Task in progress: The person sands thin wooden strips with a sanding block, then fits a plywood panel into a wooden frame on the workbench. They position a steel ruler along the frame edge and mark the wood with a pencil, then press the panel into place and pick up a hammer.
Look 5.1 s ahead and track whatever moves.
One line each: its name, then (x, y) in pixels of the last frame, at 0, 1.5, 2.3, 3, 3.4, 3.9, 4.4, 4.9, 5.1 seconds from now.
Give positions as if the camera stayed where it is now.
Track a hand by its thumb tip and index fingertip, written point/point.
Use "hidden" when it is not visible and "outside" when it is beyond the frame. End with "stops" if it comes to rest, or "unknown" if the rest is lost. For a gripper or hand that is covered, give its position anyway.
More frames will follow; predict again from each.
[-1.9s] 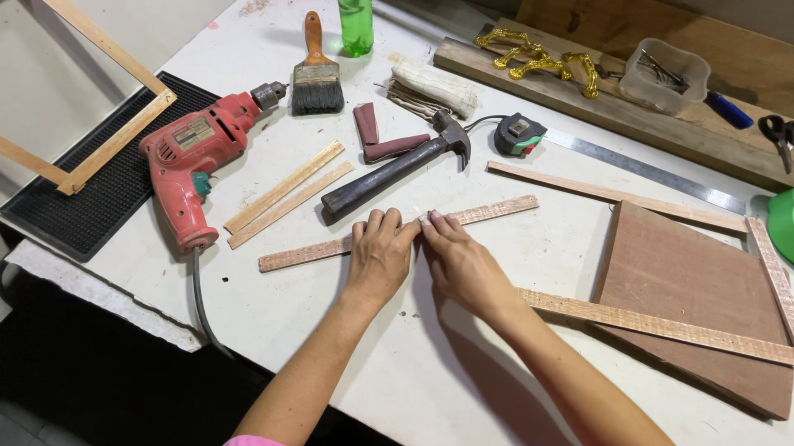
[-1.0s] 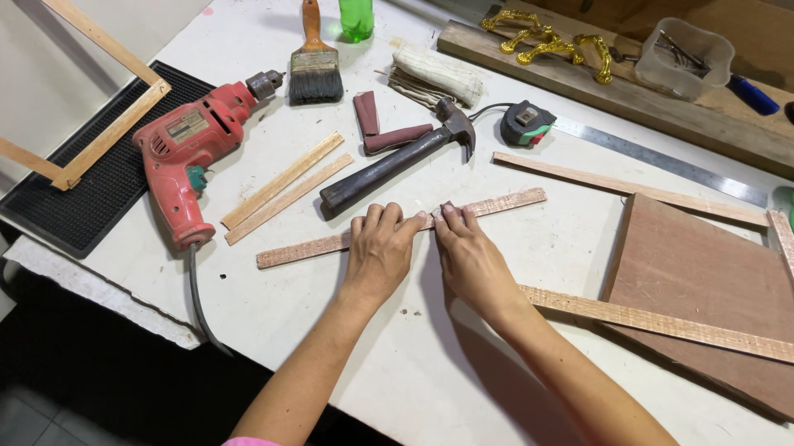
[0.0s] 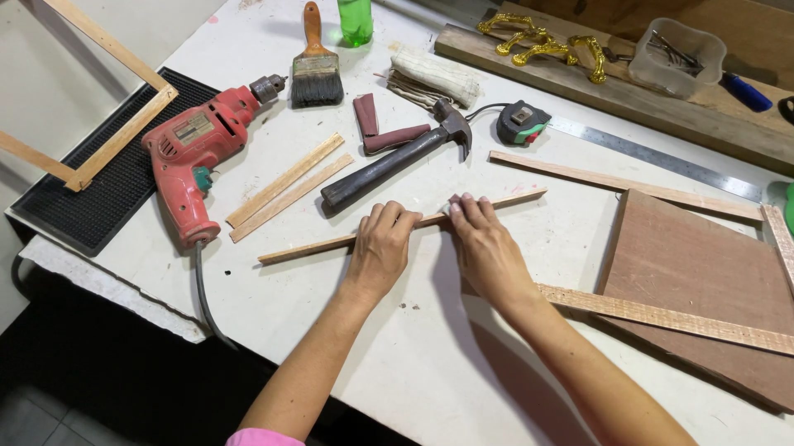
folded piece of sandpaper: (458, 204) (438, 211) (435, 219) (510, 199) (436, 225) (517, 202) (448, 223) (509, 205) (522, 200)
left hand: (410, 222)/(418, 217) (407, 224)/(416, 223) (411, 234)/(417, 229) (419, 240)/(417, 239) (417, 235)/(415, 239) (418, 236)/(416, 240) (422, 235)/(424, 230) stops
right hand: (463, 231)/(454, 202) (460, 245)/(439, 207) (462, 244)/(444, 206) (531, 220)/(516, 191) (461, 252)/(439, 216) (534, 229)/(522, 199) (467, 245)/(455, 215) (523, 222)/(512, 202) (540, 223)/(527, 200)

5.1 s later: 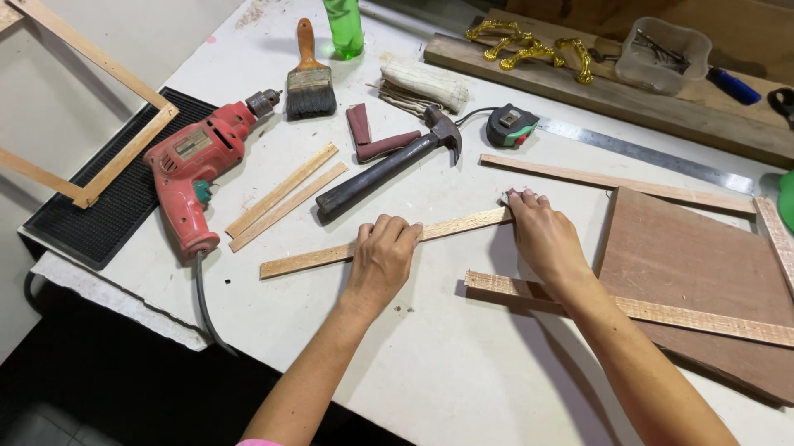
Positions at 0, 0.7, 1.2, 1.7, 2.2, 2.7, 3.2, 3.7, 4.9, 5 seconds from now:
folded piece of sandpaper: (511, 197) (456, 207) (482, 197) (462, 204) (444, 223) (498, 191) (440, 221) (517, 191) (503, 197) (502, 196)
left hand: (412, 237)/(416, 229) (425, 226)/(423, 231) (422, 228)/(421, 234) (421, 226)/(421, 231) (418, 229)/(420, 232) (420, 228)/(419, 234) (420, 227)/(421, 231) (420, 230)/(422, 235) stops
right hand: (530, 218)/(516, 197) (481, 227)/(456, 200) (513, 219)/(485, 190) (488, 227)/(460, 199) (491, 238)/(451, 202) (529, 216)/(498, 183) (477, 249)/(440, 210) (537, 213)/(514, 180) (521, 216)/(504, 191) (527, 218)/(506, 188)

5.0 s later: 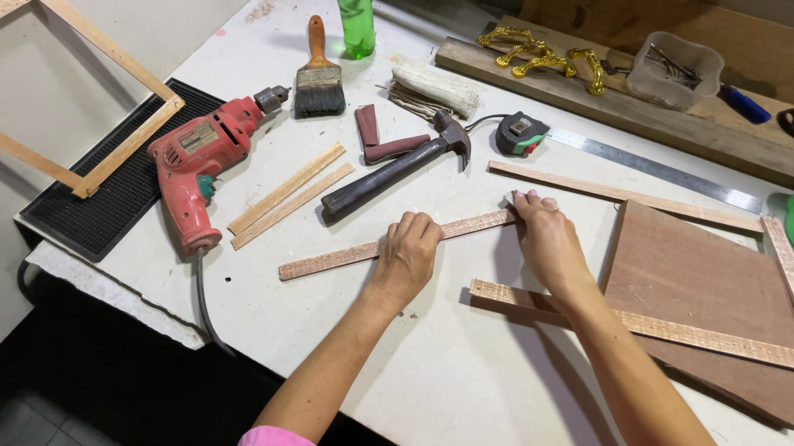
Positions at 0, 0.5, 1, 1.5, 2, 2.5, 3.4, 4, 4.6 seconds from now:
long patterned wooden strip: (419, 237) (422, 234) (420, 237) (422, 236) (424, 236) (423, 236) (425, 241) (423, 243) (435, 236)
folded piece of sandpaper: (515, 201) (495, 205) (474, 219) (526, 197) (468, 220) (526, 197) (543, 303) stops
left hand: (426, 237)/(435, 238) (425, 234)/(434, 236) (426, 237)/(434, 239) (424, 237)/(434, 242) (430, 236)/(438, 238) (424, 238)/(433, 240) (437, 245)/(443, 244) (448, 256)/(454, 253) (408, 249)/(418, 230)
right hand: (540, 224)/(519, 193) (520, 240)/(488, 202) (489, 245)/(461, 211) (547, 222)/(521, 194) (484, 250)/(455, 216) (544, 228)/(521, 194) (528, 254)/(503, 220) (501, 264)/(489, 238) (472, 249)/(448, 225)

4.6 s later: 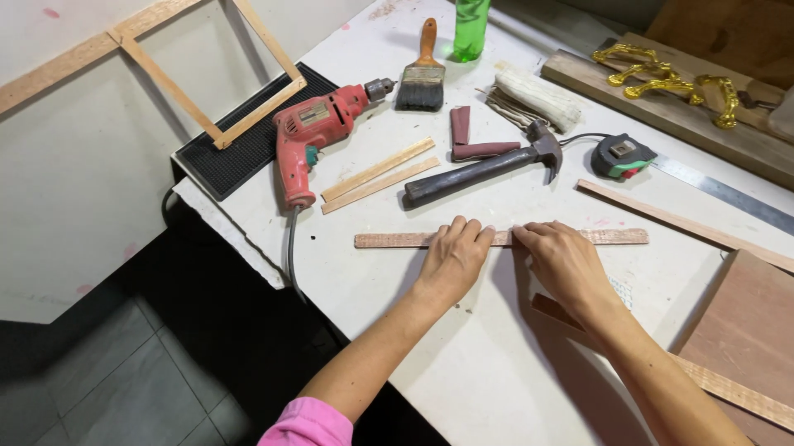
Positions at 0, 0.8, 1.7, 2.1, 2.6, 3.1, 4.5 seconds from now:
long patterned wooden strip: (501, 238) (435, 161) (414, 118) (414, 124) (417, 122) (417, 121) (396, 135)
folded piece of sandpaper: (614, 294) hidden hidden hidden hidden hidden (596, 286)
left hand: (471, 245)/(485, 229) (413, 177)/(419, 160) (397, 119)/(403, 109) (397, 125)/(402, 112) (396, 124)/(403, 112) (404, 126)/(413, 106) (563, 276)/(572, 267)
right hand: (536, 257)/(516, 229) (468, 153)/(441, 142) (447, 102)/(420, 90) (443, 103)/(420, 94) (444, 104)/(422, 93) (451, 107)/(430, 94) (593, 300)/(584, 269)

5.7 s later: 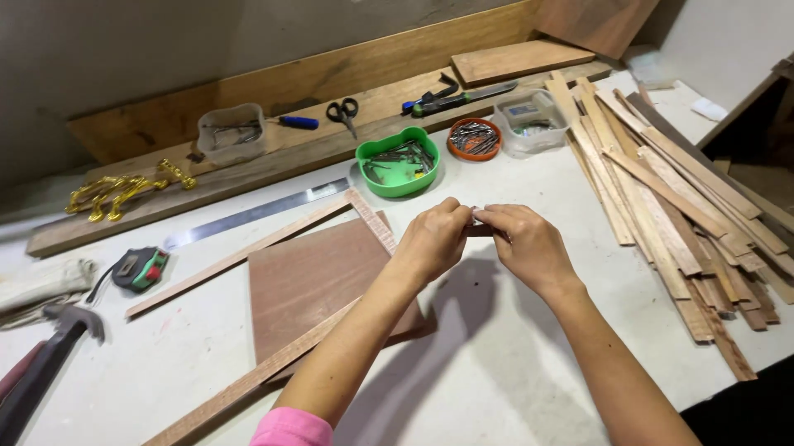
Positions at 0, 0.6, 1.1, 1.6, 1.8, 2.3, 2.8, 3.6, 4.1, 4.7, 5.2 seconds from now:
folded piece of sandpaper: (479, 224) (543, 196) (537, 197) (550, 194) stops
short pale wooden strip: outside outside outside outside outside outside outside outside outside outside (142, 373)
left hand: (464, 223)/(464, 221) (526, 197)/(530, 193) (512, 206)/(515, 201) (357, 278)/(361, 256) (297, 332)/(299, 311) (201, 382)/(196, 362) outside/(66, 431) outside outside outside (87, 414)/(90, 416)
right hand: (496, 228)/(478, 211) (561, 200)/(546, 183) (561, 208)/(542, 183) (392, 264)/(374, 242) (333, 307)/(313, 287) (210, 369)/(182, 353) (78, 436)/(41, 430) outside outside outside (131, 364)/(100, 369)

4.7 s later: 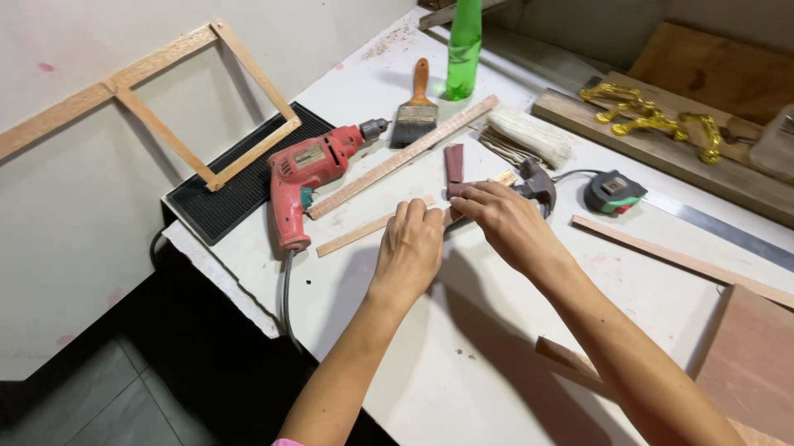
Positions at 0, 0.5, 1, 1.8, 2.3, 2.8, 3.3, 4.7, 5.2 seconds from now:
short pale wooden strip: (453, 213) (548, 273) (550, 295) stops
three-sided wooden frame: (707, 334) (707, 334) (707, 334) (707, 334) outside outside outside outside outside
left hand: (432, 226)/(434, 223) (536, 279)/(533, 281) (547, 298)/(546, 291) (748, 437)/(751, 418) (789, 431)/(791, 431) outside outside outside (762, 310)/outside
right hand: (477, 216)/(456, 200) (587, 278)/(565, 257) (595, 306)/(575, 279) outside outside outside outside outside outside

